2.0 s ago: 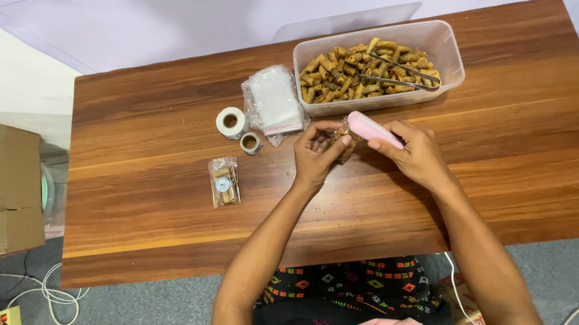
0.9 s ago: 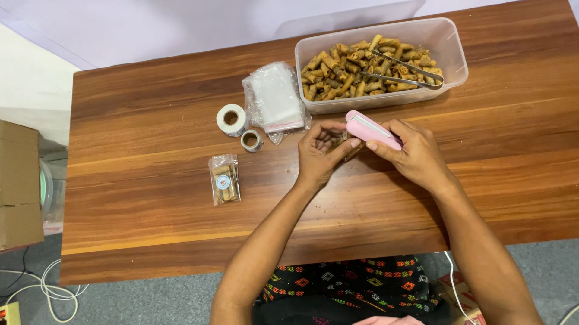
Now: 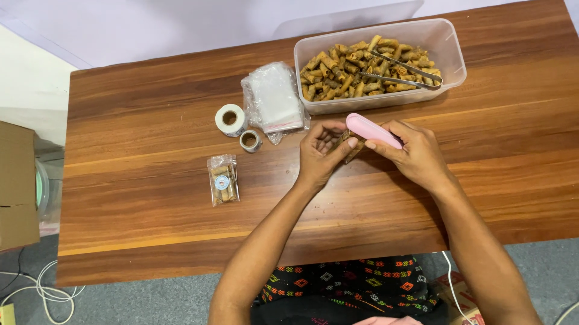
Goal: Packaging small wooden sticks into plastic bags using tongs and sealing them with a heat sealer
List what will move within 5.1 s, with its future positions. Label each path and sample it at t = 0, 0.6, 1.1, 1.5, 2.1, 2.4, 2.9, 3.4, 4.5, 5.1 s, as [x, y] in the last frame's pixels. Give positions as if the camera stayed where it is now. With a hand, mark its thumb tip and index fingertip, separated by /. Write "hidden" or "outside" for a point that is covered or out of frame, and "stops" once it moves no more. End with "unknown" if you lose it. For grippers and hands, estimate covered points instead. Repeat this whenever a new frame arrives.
pink heat sealer: [386, 138] [387, 138] [405, 124] [417, 134] [468, 143] [469, 143] [473, 146] [474, 150] [466, 155] [466, 155]
clear packet filled with sticks: [352, 147] [352, 147] [353, 143] [355, 144] [359, 149] [359, 148] [360, 148] [359, 147] [323, 158] [321, 158]
left hand: [357, 141]/[344, 125] [355, 141]/[344, 125] [355, 136]/[350, 116] [353, 137]/[345, 119] [359, 143]/[352, 126] [361, 141]/[353, 125] [360, 143]/[351, 128] [358, 140]/[350, 126] [312, 161]/[303, 145] [311, 161]/[303, 151]
right hand: [369, 143]/[379, 137] [370, 142]/[379, 138] [396, 128]/[398, 119] [397, 144]/[407, 121] [445, 147]/[474, 128] [445, 143]/[477, 126] [452, 158]/[485, 128] [487, 161]/[486, 138] [325, 167]/[328, 146] [324, 165]/[328, 143]

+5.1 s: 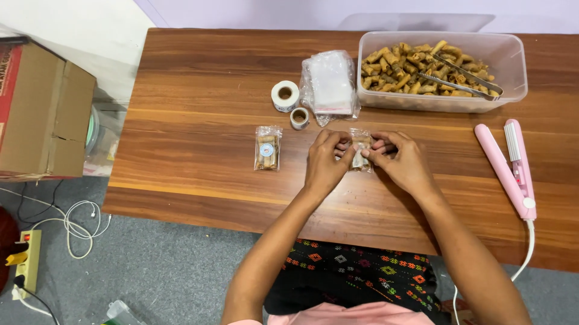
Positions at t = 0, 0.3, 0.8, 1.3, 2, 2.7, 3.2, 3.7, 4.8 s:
small sticker roll: [299, 118] [299, 118] [296, 118] [330, 117] [361, 134] [368, 131] [367, 133] [363, 135] [355, 130]
round blue sticker: hidden hidden hidden hidden hidden [374, 133] [370, 138] [370, 139] [367, 143]
left hand: [354, 147]/[349, 136] [312, 128]/[310, 117] [296, 134]/[297, 124] [328, 132]/[324, 123] [352, 141]/[359, 139] [364, 144]/[363, 136] [364, 144]/[360, 139] [361, 140]/[358, 138] [350, 132]/[348, 133]
right hand: [366, 153]/[374, 134] [359, 138]/[359, 123] [314, 128]/[300, 111] [344, 120]/[346, 106] [375, 136]/[372, 131] [373, 141]/[375, 132] [369, 140]/[374, 133] [370, 141]/[382, 133] [364, 145]/[366, 142]

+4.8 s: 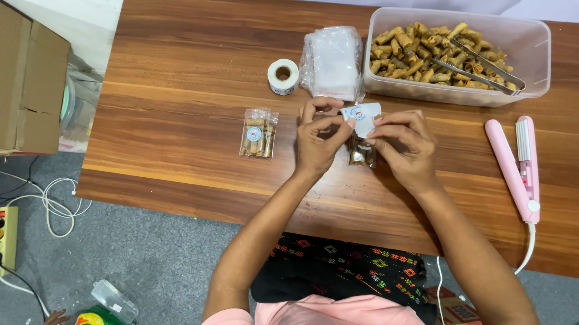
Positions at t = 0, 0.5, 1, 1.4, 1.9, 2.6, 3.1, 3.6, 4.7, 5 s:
small sticker roll: [358, 119] [346, 113] [343, 116] [345, 117] [345, 117] [351, 123] [351, 128] [352, 127] [350, 125] [354, 120]
round blue sticker: [373, 135] [373, 131] [365, 143] [363, 144] [363, 141] [364, 141] stops
left hand: [354, 122]/[352, 122] [348, 118]/[342, 124] [346, 122]/[341, 126] [349, 123]/[344, 125] [349, 122]/[343, 126] [359, 140]/[347, 131] [357, 144]/[346, 136] [358, 142]/[346, 135] [356, 137]/[346, 133] [364, 130]/[353, 123]
right hand: [369, 137]/[372, 134] [378, 132]/[382, 124] [373, 146]/[375, 131] [371, 145]/[372, 133] [371, 143]/[372, 131] [368, 143]/[370, 133] [369, 142]/[370, 131] [373, 136]/[381, 124] [375, 130]/[379, 123] [379, 120]/[378, 112]

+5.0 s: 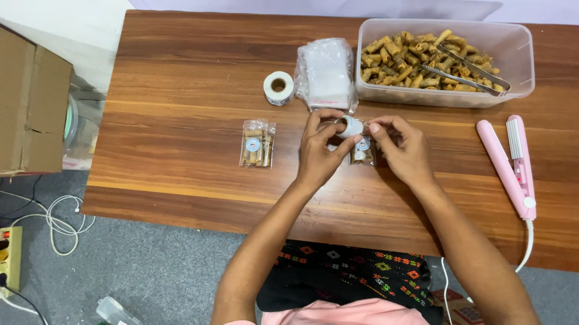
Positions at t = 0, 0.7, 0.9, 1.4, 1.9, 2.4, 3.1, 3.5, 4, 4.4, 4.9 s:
clear packet filled with sticks: [363, 145] [363, 145] [363, 145] [363, 145] [363, 145] [352, 143] [299, 155] [282, 150] stops
small sticker roll: [349, 127] [316, 120] [297, 114] stops
round blue sticker: [363, 144] [363, 144] [363, 144] [363, 144] [363, 144] [352, 142] [300, 153] [282, 152] stops
left hand: [359, 137]/[348, 131] [318, 132]/[308, 114] [299, 128]/[285, 108] [299, 127]/[288, 105] [331, 137]/[330, 134] [352, 152]/[345, 139] [310, 172]/[295, 165] [284, 168]/[288, 165] [291, 164]/[293, 159] [323, 113]/[324, 104] [329, 93]/[329, 96]
right hand: [373, 126]/[372, 119] [322, 119]/[324, 110] [304, 113]/[304, 107] [308, 117]/[306, 109] [381, 132]/[382, 122] [361, 149]/[364, 131] [308, 153]/[310, 141] [292, 158]/[291, 149] [298, 157]/[294, 147] [343, 109]/[337, 103] [344, 100]/[336, 88]

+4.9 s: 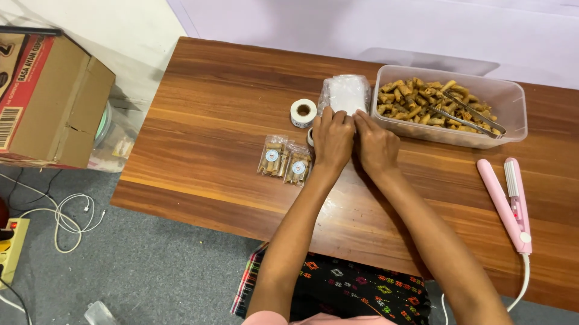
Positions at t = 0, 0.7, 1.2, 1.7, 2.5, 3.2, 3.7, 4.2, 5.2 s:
empty clear plastic bag: hidden [380, 109] [395, 158] [416, 150] [411, 146] [414, 157] [410, 160] [404, 153] [404, 151]
left hand: [349, 121]/[348, 123] [368, 118]/[366, 129] [400, 132]/[402, 129] [411, 149]/[412, 145] [408, 143]/[409, 142] [416, 152]/[416, 129] [419, 168]/[419, 142] [409, 160]/[403, 138] [414, 153]/[411, 128]
right hand: [360, 129]/[354, 118] [401, 119]/[396, 116] [395, 160]/[398, 156] [428, 138]/[430, 129] [415, 146]/[417, 133] [428, 156]/[430, 134] [431, 163]/[435, 135] [424, 155]/[431, 136] [419, 163]/[421, 146]

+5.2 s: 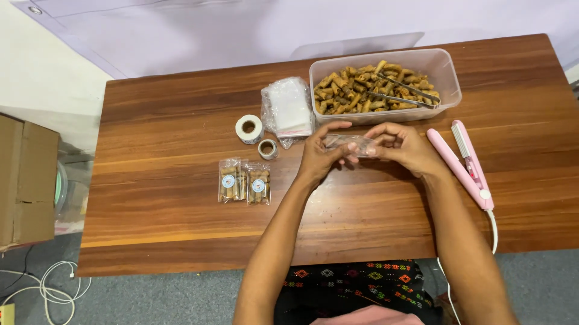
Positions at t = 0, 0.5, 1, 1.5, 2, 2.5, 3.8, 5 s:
empty clear plastic bag: [350, 145] [356, 145] [360, 147] [366, 151] [369, 152] [370, 150] [373, 150] [368, 135]
left hand: [358, 147]/[350, 123] [361, 145]/[356, 137] [359, 144]/[356, 138] [371, 157]/[369, 144] [372, 154]/[371, 147] [368, 153]/[367, 145] [366, 151]/[365, 143] [354, 138]/[353, 130]
right hand: [369, 152]/[367, 134] [361, 146]/[361, 136] [363, 148]/[362, 136] [365, 151]/[364, 144] [366, 153]/[364, 148] [366, 151]/[365, 147] [366, 152]/[365, 144] [382, 135]/[380, 130]

